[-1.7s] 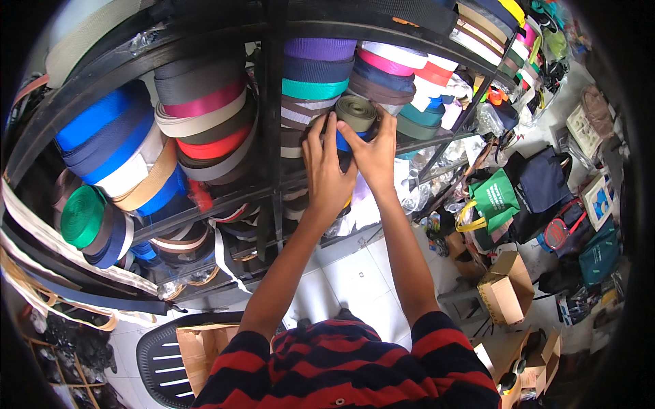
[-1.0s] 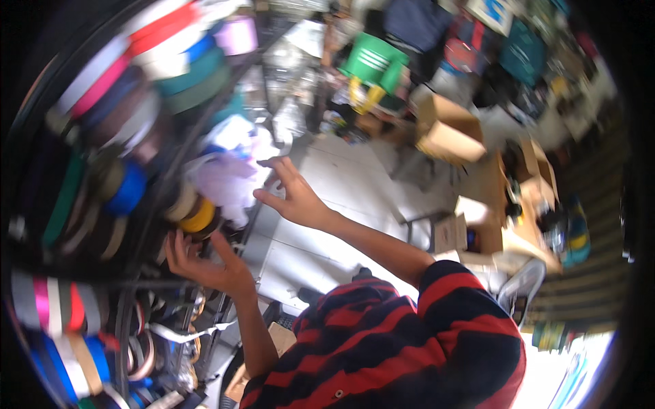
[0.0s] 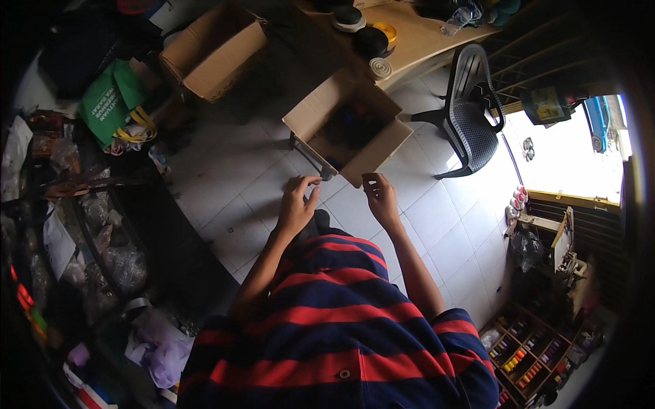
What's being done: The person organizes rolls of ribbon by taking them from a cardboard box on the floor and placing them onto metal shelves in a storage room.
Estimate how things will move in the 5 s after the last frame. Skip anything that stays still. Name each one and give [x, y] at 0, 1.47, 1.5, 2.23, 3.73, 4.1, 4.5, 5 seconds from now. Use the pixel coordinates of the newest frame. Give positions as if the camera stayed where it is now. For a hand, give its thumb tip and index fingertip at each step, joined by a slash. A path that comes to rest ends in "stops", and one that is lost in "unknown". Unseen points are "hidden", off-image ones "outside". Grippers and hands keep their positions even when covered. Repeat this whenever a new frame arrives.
small blue ribbon roll: hidden [338, 112] [338, 110] [331, 173] [331, 231] [318, 260] [322, 267] hidden
left hand: [319, 189]/[319, 180] [323, 123]/[317, 127] [323, 121]/[319, 125] [316, 178]/[329, 177] [330, 237]/[329, 229] [317, 257]/[309, 252] [321, 263]/[309, 259] [355, 158]/[338, 146]
right hand: [366, 183]/[365, 177] [340, 133]/[338, 106] [341, 132]/[338, 104] [356, 151]/[351, 148] [343, 145]/[333, 130] [337, 140]/[327, 130] [340, 147]/[330, 138] [349, 153]/[341, 135]

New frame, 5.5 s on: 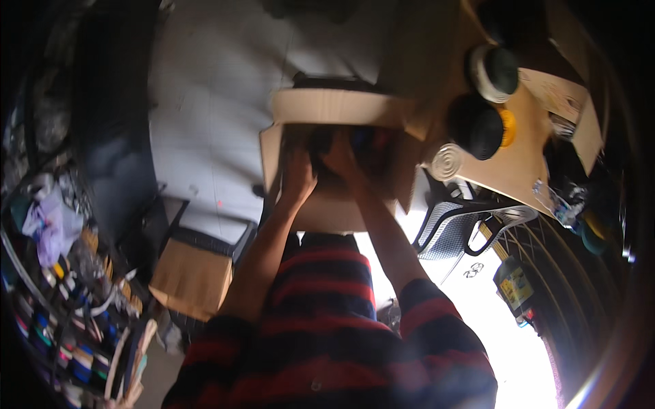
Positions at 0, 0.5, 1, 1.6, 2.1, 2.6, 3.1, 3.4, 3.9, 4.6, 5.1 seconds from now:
large black ribbon roll: [475, 126] [475, 123] [475, 117] [365, 213] [198, 290] [212, 312] [220, 311] [217, 287] [244, 292] [242, 326] [176, 372]
stack of maroon and cream ribbon rolls: hidden hidden hidden [474, 124] [474, 124] [474, 124] [474, 124] [474, 124] [464, 101] [159, 275] [144, 367]
left hand: [312, 171]/[304, 150] [313, 171]/[309, 154] [420, 128]/[419, 110] [332, 231]/[312, 159] [194, 292]/[165, 265] [216, 314]/[193, 293] [204, 285]/[222, 269] [206, 280]/[197, 253] [248, 286]/[206, 266] [236, 337]/[226, 315] [182, 381]/[169, 363]
right hand: [318, 154]/[334, 132] [447, 133]/[489, 129] [459, 121]/[512, 112] [360, 267]/[344, 288] [211, 307]/[201, 274] [221, 316]/[211, 302] [236, 331]/[222, 336] [303, 258]/[299, 248] [440, 101]/[491, 100] [177, 293]/[148, 233] [146, 377]/[131, 349]

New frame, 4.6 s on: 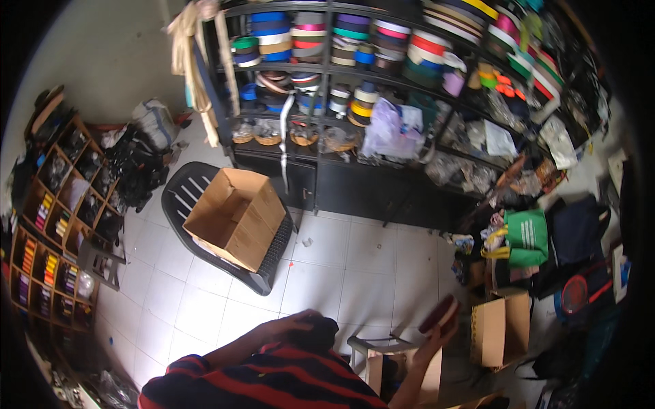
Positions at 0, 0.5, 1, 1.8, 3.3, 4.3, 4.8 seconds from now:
large black ribbon roll: [318, 331] [268, 219] [254, 145] [255, 119] [282, 97] [346, 107] [358, 113]
stack of maroon and cream ribbon rolls: [439, 315] [312, 190] [269, 61] [226, 36] [235, 34] stops
left hand: [312, 326]/[323, 315] [252, 216]/[270, 207] [242, 137]/[252, 140] [247, 114]/[254, 117] [267, 113]/[264, 108] [346, 95]/[346, 96] [357, 101]/[358, 101]
right hand: [436, 326]/[454, 316] [330, 205]/[329, 187] [266, 72]/[274, 52] [220, 38]/[229, 30] [279, 96]/[282, 80] [350, 103]/[353, 96] [356, 120]/[364, 106]

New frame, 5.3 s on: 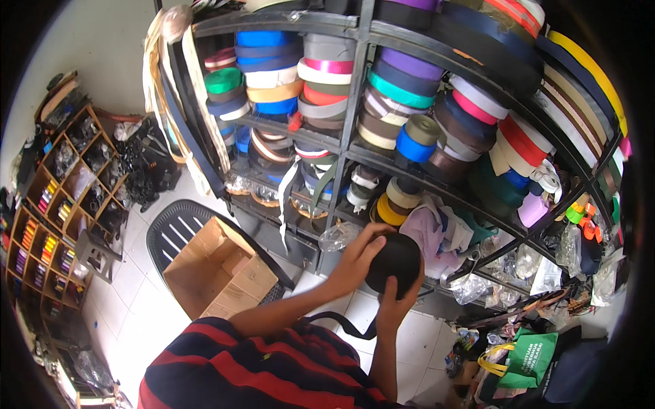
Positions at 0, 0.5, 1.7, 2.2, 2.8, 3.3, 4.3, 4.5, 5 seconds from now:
large black ribbon roll: [393, 264] [309, 294] [216, 330] [260, 324] [321, 258] [316, 216] [226, 129] [206, 122] [191, 107]
left hand: [385, 239]/[391, 230] [293, 272]/[301, 258] [209, 317]/[221, 298] [238, 307]/[257, 288] [300, 235]/[311, 218] [296, 195]/[302, 181] [207, 129]/[212, 118] [198, 120]/[201, 98] [183, 123]/[180, 89]
right hand: [387, 277]/[419, 253] [320, 302]/[351, 276] [233, 337]/[247, 313] [274, 333]/[294, 312] [328, 269]/[360, 241] [328, 227]/[344, 198] [242, 129]/[253, 109] [225, 118]/[231, 96] [202, 97]/[211, 71]

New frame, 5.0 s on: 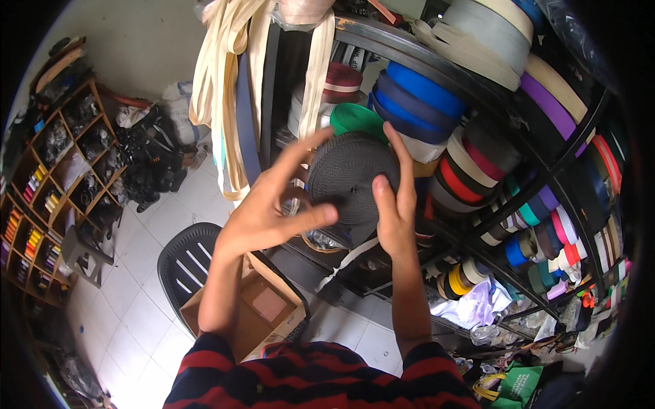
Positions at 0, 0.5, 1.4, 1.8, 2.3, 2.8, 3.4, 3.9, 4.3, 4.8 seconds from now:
large black ribbon roll: [353, 182] [346, 81] [332, 61] [333, 60] [333, 60] hidden hidden hidden hidden hidden
left hand: [338, 209]/[319, 130] [362, 90]/[331, 71] [348, 70]/[321, 57] [325, 80]/[307, 76] [390, 277]/[393, 262] [442, 405]/[440, 405] outside outside outside outside
right hand: [375, 171]/[391, 127] [339, 86]/[380, 71] [336, 57]/[357, 53] [342, 68]/[365, 69] [407, 292]/[409, 271] outside outside outside outside outside

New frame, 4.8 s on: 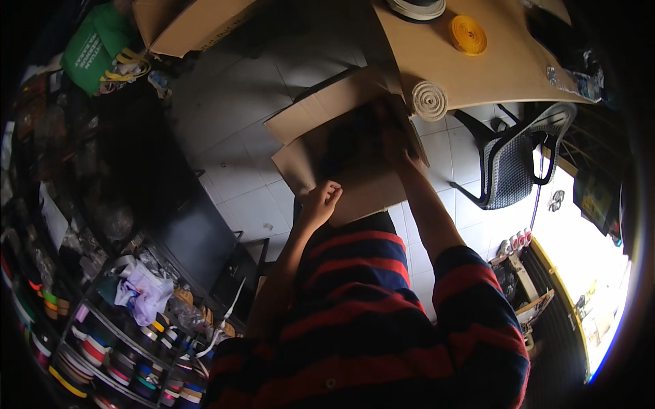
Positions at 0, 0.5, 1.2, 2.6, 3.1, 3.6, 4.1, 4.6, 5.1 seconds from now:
brown ribbon roll: hidden [365, 156] [244, 263] [202, 319] [219, 327] [219, 327] [229, 334] [235, 320] [223, 319]
left hand: [341, 191]/[338, 189] [339, 187]/[325, 168] [238, 272]/[235, 260] [207, 326]/[197, 316] [212, 332]/[208, 319] [217, 337]/[210, 325] [228, 333]/[220, 322] [234, 319]/[230, 307] [216, 316]/[207, 307]
right hand: [386, 133]/[391, 130] [374, 157]/[379, 139] [250, 260]/[257, 240] [208, 322]/[204, 312] [222, 326]/[218, 317] [257, 326]/[255, 315] [224, 329]/[221, 329] [220, 315]/[202, 311] [219, 317]/[209, 311]

